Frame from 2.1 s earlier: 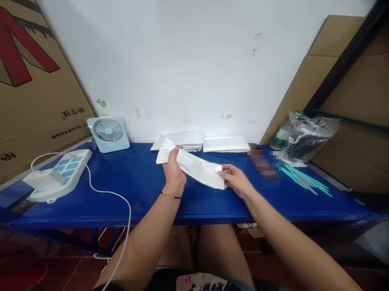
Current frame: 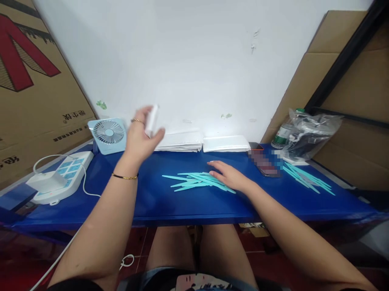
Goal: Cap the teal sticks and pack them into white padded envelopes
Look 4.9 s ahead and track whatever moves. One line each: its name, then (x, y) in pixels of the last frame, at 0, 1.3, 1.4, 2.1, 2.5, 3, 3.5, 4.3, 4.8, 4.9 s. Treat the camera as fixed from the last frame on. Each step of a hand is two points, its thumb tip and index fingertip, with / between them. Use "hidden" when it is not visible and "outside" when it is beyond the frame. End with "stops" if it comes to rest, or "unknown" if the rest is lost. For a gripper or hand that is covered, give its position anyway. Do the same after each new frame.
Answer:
white padded envelope: (152, 121) (144, 166) stops
bunch of teal sticks: (199, 181) (209, 166) (211, 164) (205, 167) stops
left hand: (168, 138)/(159, 118) (211, 186)/(207, 164) (212, 180)/(209, 159) (198, 159)/(197, 162) (196, 160)/(196, 159) (194, 159)/(194, 161) (203, 165)/(205, 164) (193, 159)/(194, 159) (199, 165)/(197, 167) (198, 162)/(197, 164)
right hand: (212, 174)/(206, 165) (214, 180)/(210, 163) (216, 177)/(213, 161) (212, 159)/(211, 159) (220, 163)/(218, 161) (221, 158)/(219, 159) (217, 167)/(215, 167) (220, 160)/(218, 160) (209, 165)/(209, 165) (211, 163)/(211, 164)

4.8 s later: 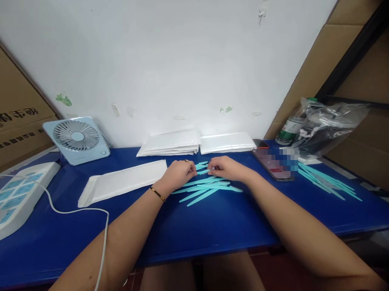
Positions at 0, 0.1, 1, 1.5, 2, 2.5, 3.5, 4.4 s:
left hand: (197, 173)/(194, 175) (196, 169)/(194, 171) (202, 181)/(198, 180) (198, 172)/(197, 167) (192, 167)/(191, 172) (206, 175)/(201, 177) (200, 183)/(198, 182) (200, 177)/(199, 178)
right hand: (210, 173)/(210, 172) (212, 170)/(212, 170) (213, 178)/(212, 177) (230, 178)/(227, 174) (225, 167)/(223, 167) (217, 178)/(218, 176) (210, 182)/(210, 181) (212, 176)/(213, 176)

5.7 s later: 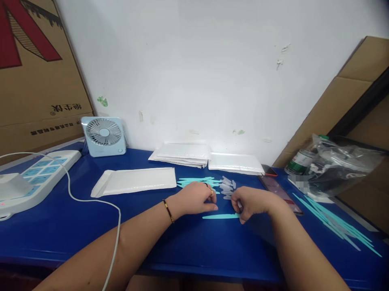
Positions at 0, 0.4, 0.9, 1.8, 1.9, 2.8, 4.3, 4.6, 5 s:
left hand: (217, 208)/(214, 203) (208, 193)/(207, 195) (202, 171)/(201, 177) (208, 193)/(205, 196) (205, 196)/(204, 196) (204, 192)/(206, 191) (198, 187)/(197, 187) (198, 187)/(196, 188) (203, 183)/(202, 184)
right hand: (243, 221)/(238, 212) (221, 193)/(220, 192) (231, 171)/(228, 168) (226, 188)/(225, 189) (232, 201)/(229, 197) (231, 191)/(228, 190) (226, 189)/(224, 190) (224, 189)/(222, 190) (222, 185)/(220, 186)

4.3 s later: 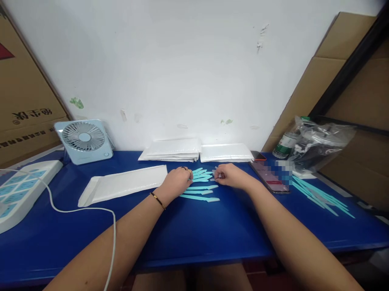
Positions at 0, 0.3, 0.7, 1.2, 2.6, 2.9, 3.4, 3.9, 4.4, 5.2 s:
left hand: (191, 181)/(191, 181) (191, 181)/(190, 183) (196, 177)/(195, 178) (193, 180)/(194, 182) (193, 172)/(193, 176) (194, 180)/(192, 183) (188, 171)/(187, 173) (194, 172)/(193, 174) (187, 174)/(187, 177) (192, 166)/(192, 169)
right hand: (219, 180)/(217, 181) (217, 180)/(215, 181) (214, 176)/(212, 178) (222, 174)/(219, 175) (216, 163)/(215, 167) (215, 177)/(218, 178) (216, 168)/(213, 169) (211, 170)/(209, 170) (223, 176)/(222, 177) (213, 168)/(210, 169)

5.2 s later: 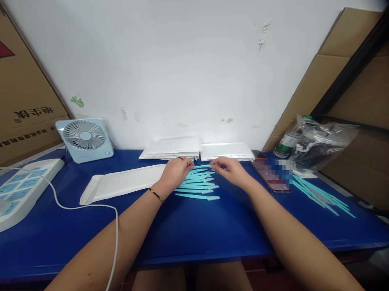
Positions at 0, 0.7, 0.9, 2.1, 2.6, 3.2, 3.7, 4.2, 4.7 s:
left hand: (192, 165)/(192, 169) (190, 174)/(190, 176) (192, 176)/(190, 178) (192, 170)/(190, 172) (191, 179)/(190, 179) (187, 168)/(186, 170) (187, 167)/(187, 169) (193, 175)/(192, 177) (186, 170)/(185, 172)
right hand: (214, 167)/(210, 168) (227, 174)/(228, 172) (229, 174)/(229, 173) (216, 168)/(213, 168) (221, 172)/(221, 173) (220, 165)/(218, 166) (217, 166)/(214, 167) (213, 169)/(211, 171) (215, 171)/(216, 172)

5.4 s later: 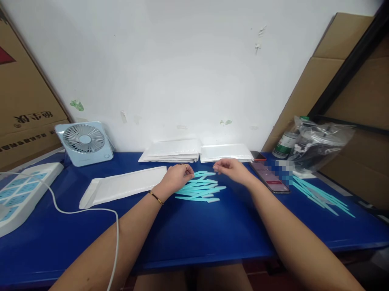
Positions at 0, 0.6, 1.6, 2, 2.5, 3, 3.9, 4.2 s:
bunch of teal sticks: (199, 188) (199, 188) (205, 189) (206, 188) (203, 189) (205, 177) (199, 185) (204, 178)
left hand: (193, 175)/(192, 175) (195, 178)/(196, 172) (211, 209)/(207, 179) (210, 207)/(206, 175) (201, 193)/(197, 190) (199, 185)/(198, 182) (193, 183)/(192, 183) (184, 189)/(181, 167)
right hand: (217, 167)/(216, 169) (218, 173)/(216, 172) (212, 172)/(207, 172) (207, 174)/(202, 168) (210, 194)/(203, 189) (222, 155)/(212, 152) (203, 184)/(201, 182) (206, 180)/(207, 179)

